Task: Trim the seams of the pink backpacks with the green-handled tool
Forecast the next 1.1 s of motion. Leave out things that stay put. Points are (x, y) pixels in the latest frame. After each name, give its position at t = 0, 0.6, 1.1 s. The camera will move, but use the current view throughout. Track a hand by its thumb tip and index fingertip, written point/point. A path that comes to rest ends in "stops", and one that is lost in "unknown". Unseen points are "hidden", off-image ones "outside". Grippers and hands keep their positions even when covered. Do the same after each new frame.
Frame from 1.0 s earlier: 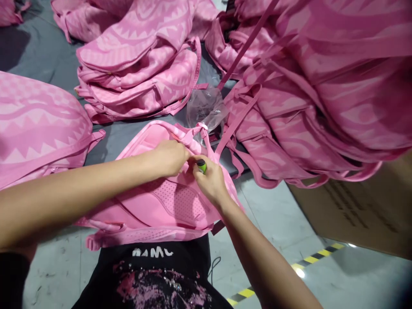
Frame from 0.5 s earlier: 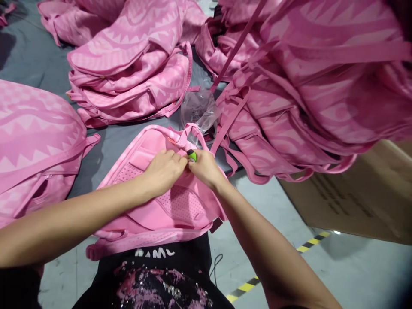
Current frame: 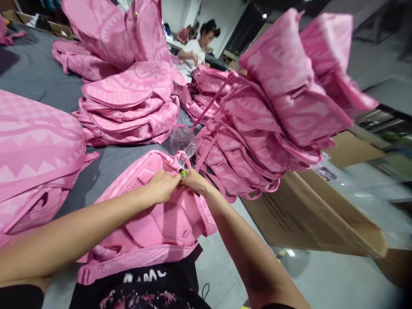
left hand: (170, 186)/(177, 182) (166, 185)/(172, 181) (164, 183)/(167, 181)

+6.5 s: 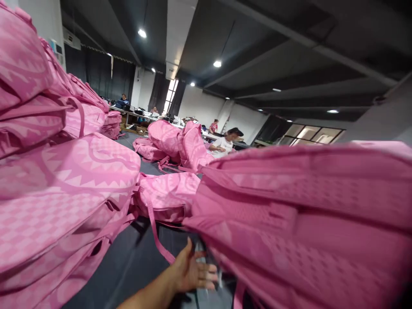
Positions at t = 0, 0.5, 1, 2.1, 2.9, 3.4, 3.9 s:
pink patterned backpack: hidden (194, 303) outside outside outside outside outside
left hand: (192, 240)/(210, 257) (140, 260)/(141, 250) outside outside/(200, 300) (190, 266)/(182, 254) unknown

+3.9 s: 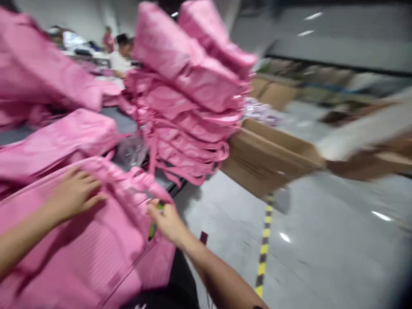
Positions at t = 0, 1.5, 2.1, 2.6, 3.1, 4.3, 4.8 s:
pink patterned backpack: (84, 240) (89, 231) (93, 234) (89, 240) (115, 238) (125, 240) (122, 237)
green-handled trimming tool: (154, 221) (143, 201) (145, 198) (143, 201) (157, 182) (141, 209) (135, 202)
right hand: (147, 204)/(147, 207) (126, 205)/(129, 204) (129, 201)/(135, 202) (129, 206)/(133, 205) (128, 194)/(124, 179) (127, 211)/(119, 207) (123, 209)/(120, 208)

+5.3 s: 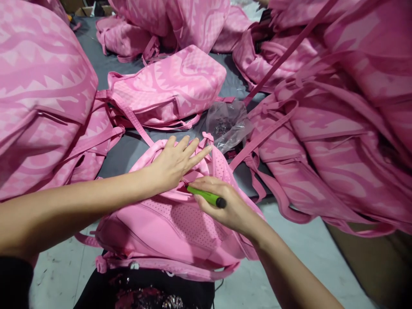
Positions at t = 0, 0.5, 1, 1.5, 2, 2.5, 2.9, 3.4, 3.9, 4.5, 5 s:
pink patterned backpack: (177, 215) (178, 211) (179, 209) (176, 210) (180, 214) (185, 216) (192, 216) (194, 215) (196, 212) (192, 205) (192, 205)
green-handled trimming tool: (207, 197) (203, 193) (199, 192) (197, 192) (197, 193) (185, 192) (185, 191) (182, 189) (179, 187) (179, 185) (173, 181)
left hand: (186, 174)/(210, 147) (186, 168)/(208, 143) (186, 164)/(208, 142) (186, 163)/(207, 143) (185, 165)/(207, 142) (159, 178)/(195, 141) (159, 167)/(193, 144) (159, 165)/(192, 144) (150, 163)/(176, 130) stops
right hand: (194, 195)/(184, 189) (191, 192)/(187, 184) (189, 188)/(186, 184) (188, 187)/(185, 184) (188, 187)/(185, 184) (174, 186)/(171, 181) (175, 185)/(172, 180) (173, 184)/(170, 177) (170, 185)/(168, 177) (170, 181)/(168, 173) (162, 177)/(160, 169)

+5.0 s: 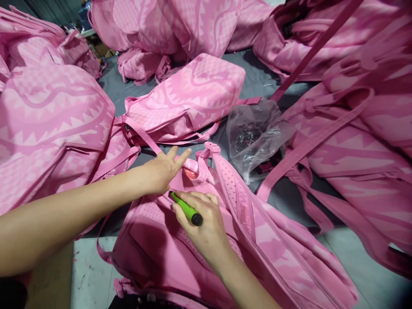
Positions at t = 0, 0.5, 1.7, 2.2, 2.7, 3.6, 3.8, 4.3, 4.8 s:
pink patterned backpack: (212, 240) (213, 240) (217, 239) (213, 242) (204, 244) (188, 275) (164, 304) (155, 306) (170, 269)
green-handled trimming tool: (187, 209) (187, 209) (205, 214) (196, 212) (328, 185) (343, 192) outside (253, 237) (202, 200)
small dark tag: hidden hidden hidden hidden hidden (272, 165) (200, 246) (202, 210) hidden
left hand: (164, 184)/(189, 151) (164, 183)/(188, 150) (163, 211)/(169, 205) (167, 210)/(168, 202) (175, 213)/(174, 202) (168, 214)/(174, 189) (195, 238)/(196, 217) (161, 222)/(150, 195) (162, 209)/(144, 183)
right hand: (174, 203)/(172, 194) (174, 203)/(171, 194) (192, 209)/(186, 199) (179, 203)/(173, 197) (304, 182)/(283, 172) (306, 172)/(281, 162) (246, 287)/(207, 273) (221, 216)/(208, 217) (201, 208)/(192, 209)

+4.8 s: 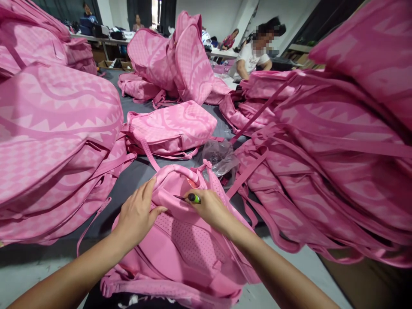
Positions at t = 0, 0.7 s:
green-handled trimming tool: (193, 198) (169, 192)
right hand: (193, 203)/(185, 205) (163, 195)/(166, 197)

